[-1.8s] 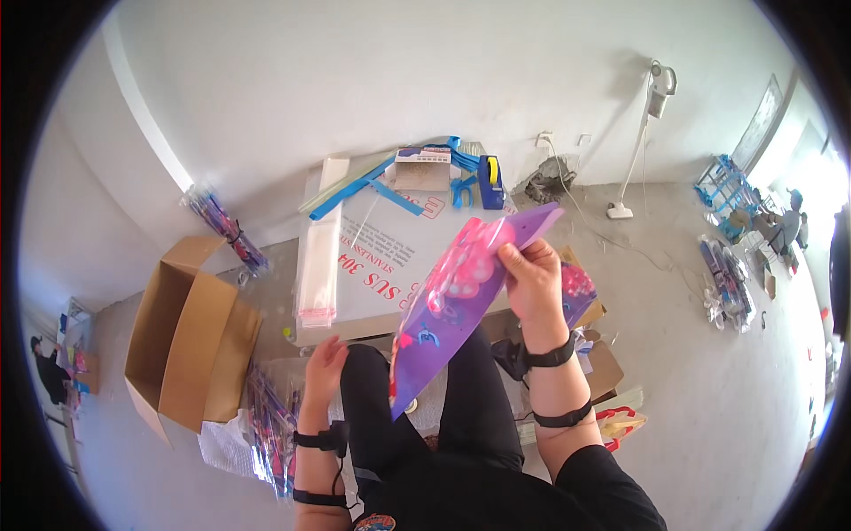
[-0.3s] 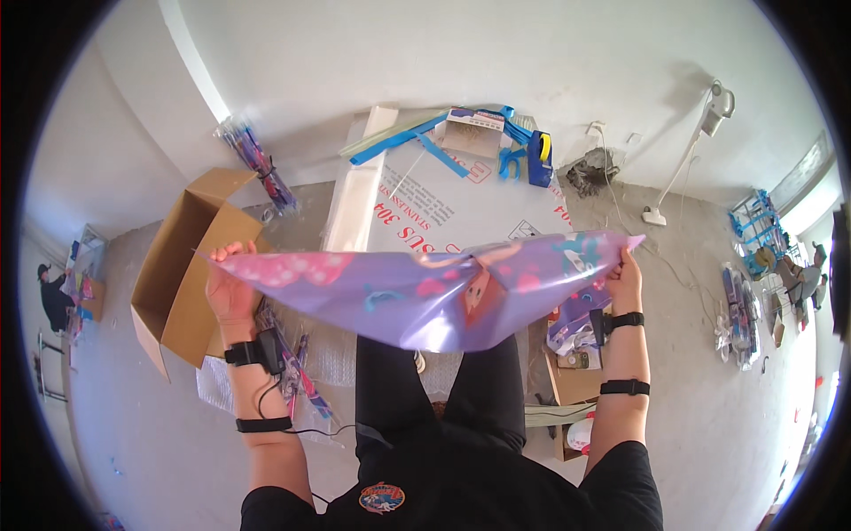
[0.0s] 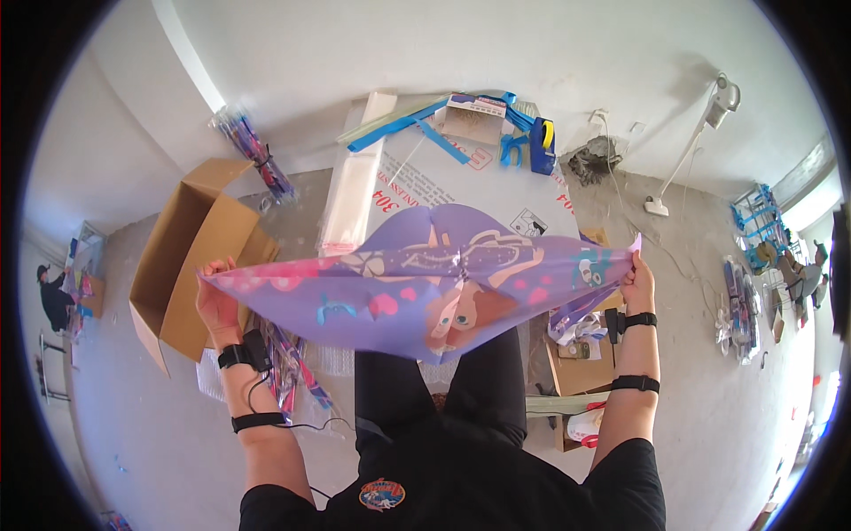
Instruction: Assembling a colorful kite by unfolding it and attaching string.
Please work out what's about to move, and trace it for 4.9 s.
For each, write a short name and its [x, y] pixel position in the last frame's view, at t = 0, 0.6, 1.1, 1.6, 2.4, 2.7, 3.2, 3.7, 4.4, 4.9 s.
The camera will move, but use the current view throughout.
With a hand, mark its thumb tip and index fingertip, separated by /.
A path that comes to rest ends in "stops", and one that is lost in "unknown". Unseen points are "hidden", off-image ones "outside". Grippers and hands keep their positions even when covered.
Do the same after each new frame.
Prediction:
purple princess kite sail: [436, 279] [438, 278] [450, 228] [458, 249] [458, 240] stops
left hand: [201, 276]/[204, 273] [262, 273]/[262, 271] [418, 313]/[413, 313] [459, 366]/[455, 365] [439, 277]/[433, 255] [453, 267]/[454, 251] [460, 265]/[463, 248] stops
right hand: [637, 250]/[635, 260] [587, 209]/[583, 210] [478, 216]/[477, 197] [510, 263]/[516, 246] [519, 264]/[530, 244] [521, 266]/[532, 244] [494, 279]/[499, 255] [480, 275]/[486, 251] [495, 272]/[494, 254] [488, 270]/[490, 249]

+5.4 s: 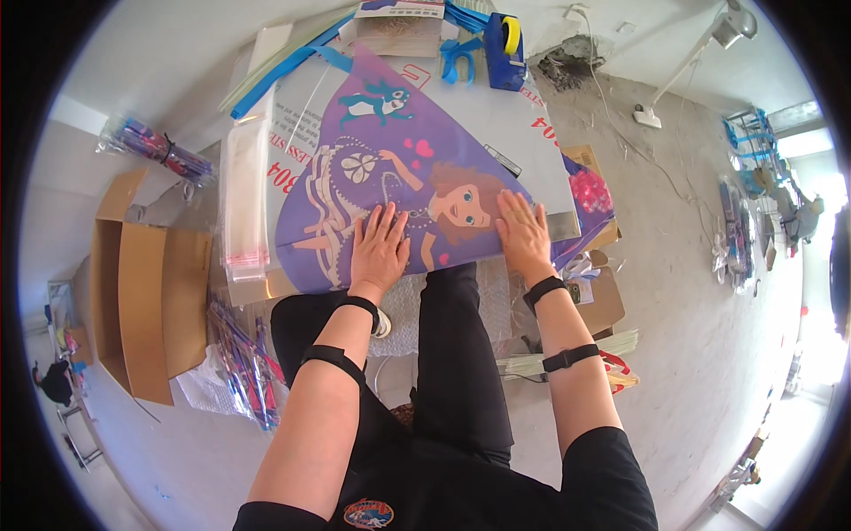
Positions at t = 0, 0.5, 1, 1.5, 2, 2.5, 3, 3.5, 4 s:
right hand: [503, 222]/[505, 198] [440, 248]/[438, 217] [516, 218]/[521, 193] [443, 208]/[453, 175] [501, 193]/[513, 168] unknown

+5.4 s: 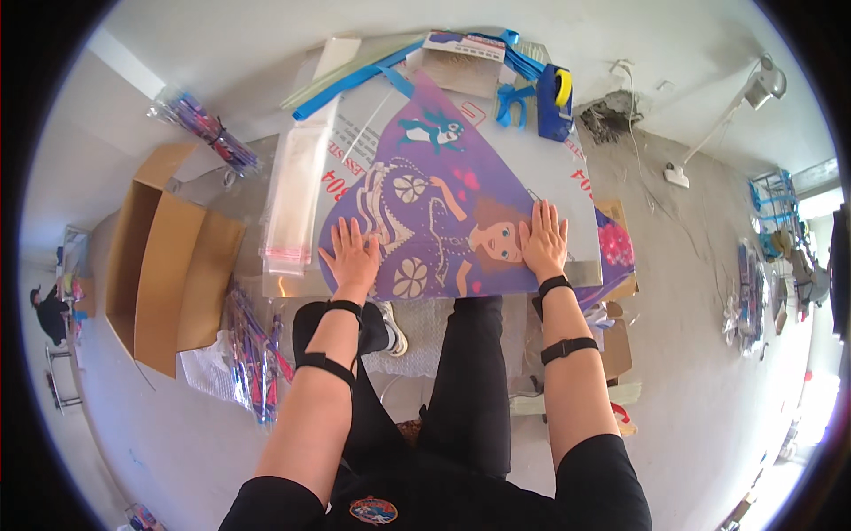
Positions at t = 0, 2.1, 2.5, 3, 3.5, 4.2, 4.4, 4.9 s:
thin white kite rod: [360, 134] [360, 134] [360, 134] [370, 124] [373, 155] [529, 192] [538, 187] [538, 182]
left hand: [374, 239]/[350, 220] [355, 239]/[342, 217] [354, 219]/[349, 210] [352, 153]/[343, 153] [362, 218]/[365, 218] [462, 193]/[462, 191] [470, 114]/[473, 112] [492, 85]/[487, 77]
right hand: [524, 225]/[540, 202] [551, 232]/[562, 212] [564, 244]/[568, 221] [560, 241]/[566, 223] [558, 236]/[565, 220] [520, 239]/[515, 236] [525, 244]/[520, 241] [522, 251]/[519, 247]

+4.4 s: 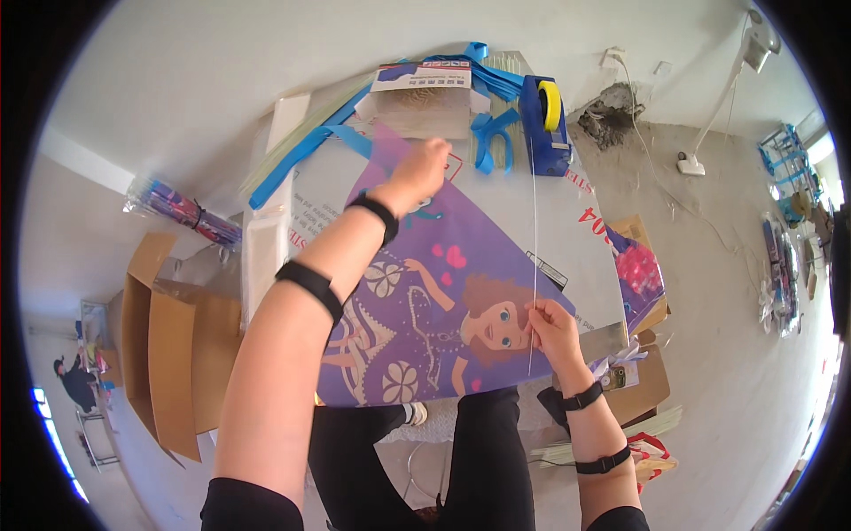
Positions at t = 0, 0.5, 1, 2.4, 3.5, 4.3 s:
thin white kite rod: [536, 246] [533, 244] [530, 242] [522, 232] outside outside
left hand: [439, 160]/[443, 155] [463, 112]/[456, 103] [456, 113]/[444, 104] [224, 358]/[225, 349] outside/[230, 522] outside
right hand: [530, 311]/[524, 308] [527, 324]/[522, 320] [524, 325]/[520, 320] [543, 332]/[534, 327] [570, 510]/[558, 509] [563, 513]/[550, 511]

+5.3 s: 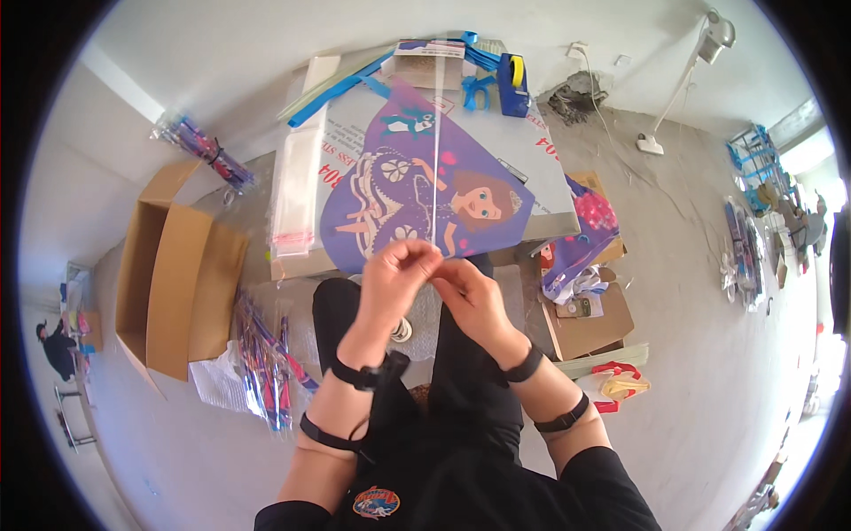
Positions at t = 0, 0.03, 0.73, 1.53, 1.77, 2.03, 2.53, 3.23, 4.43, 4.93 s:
thin white kite rod: [436, 159] [446, 151] [451, 212] [453, 213] [448, 214] stops
left hand: [438, 260]/[437, 259] [431, 249]/[429, 247] [413, 220]/[410, 219] [416, 220]/[413, 220] [416, 221]/[413, 220] [425, 217]/[422, 216] [451, 214]/[449, 210] [421, 238]/[409, 215] stops
right hand: [445, 288]/[444, 274] [443, 280]/[443, 266] [540, 217]/[537, 201] stops

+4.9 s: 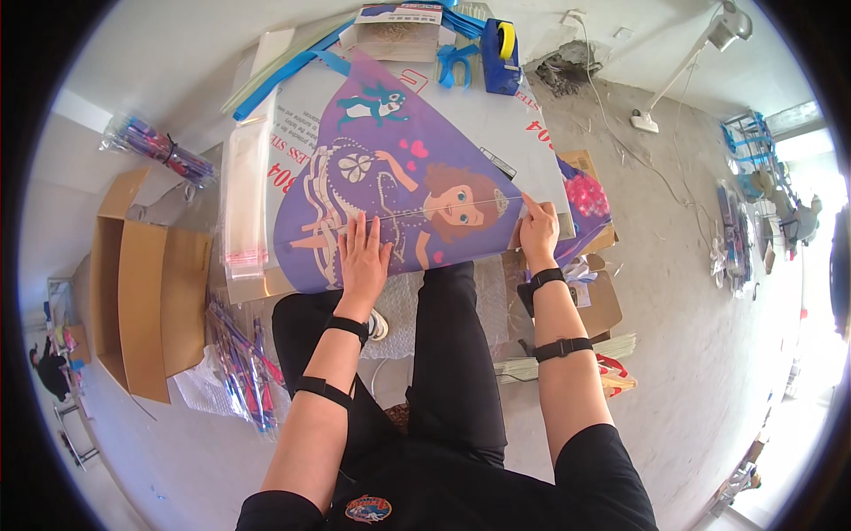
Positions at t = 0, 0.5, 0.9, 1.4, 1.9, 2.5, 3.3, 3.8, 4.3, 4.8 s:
right hand: [531, 214]/[523, 197] [534, 214]/[526, 197] [533, 216]/[523, 198] [533, 215]/[523, 198] [532, 215]/[524, 194] [530, 217]/[520, 199] [529, 217]/[520, 200] [530, 217]/[522, 200] [539, 217]/[536, 200] [549, 226]/[548, 210]

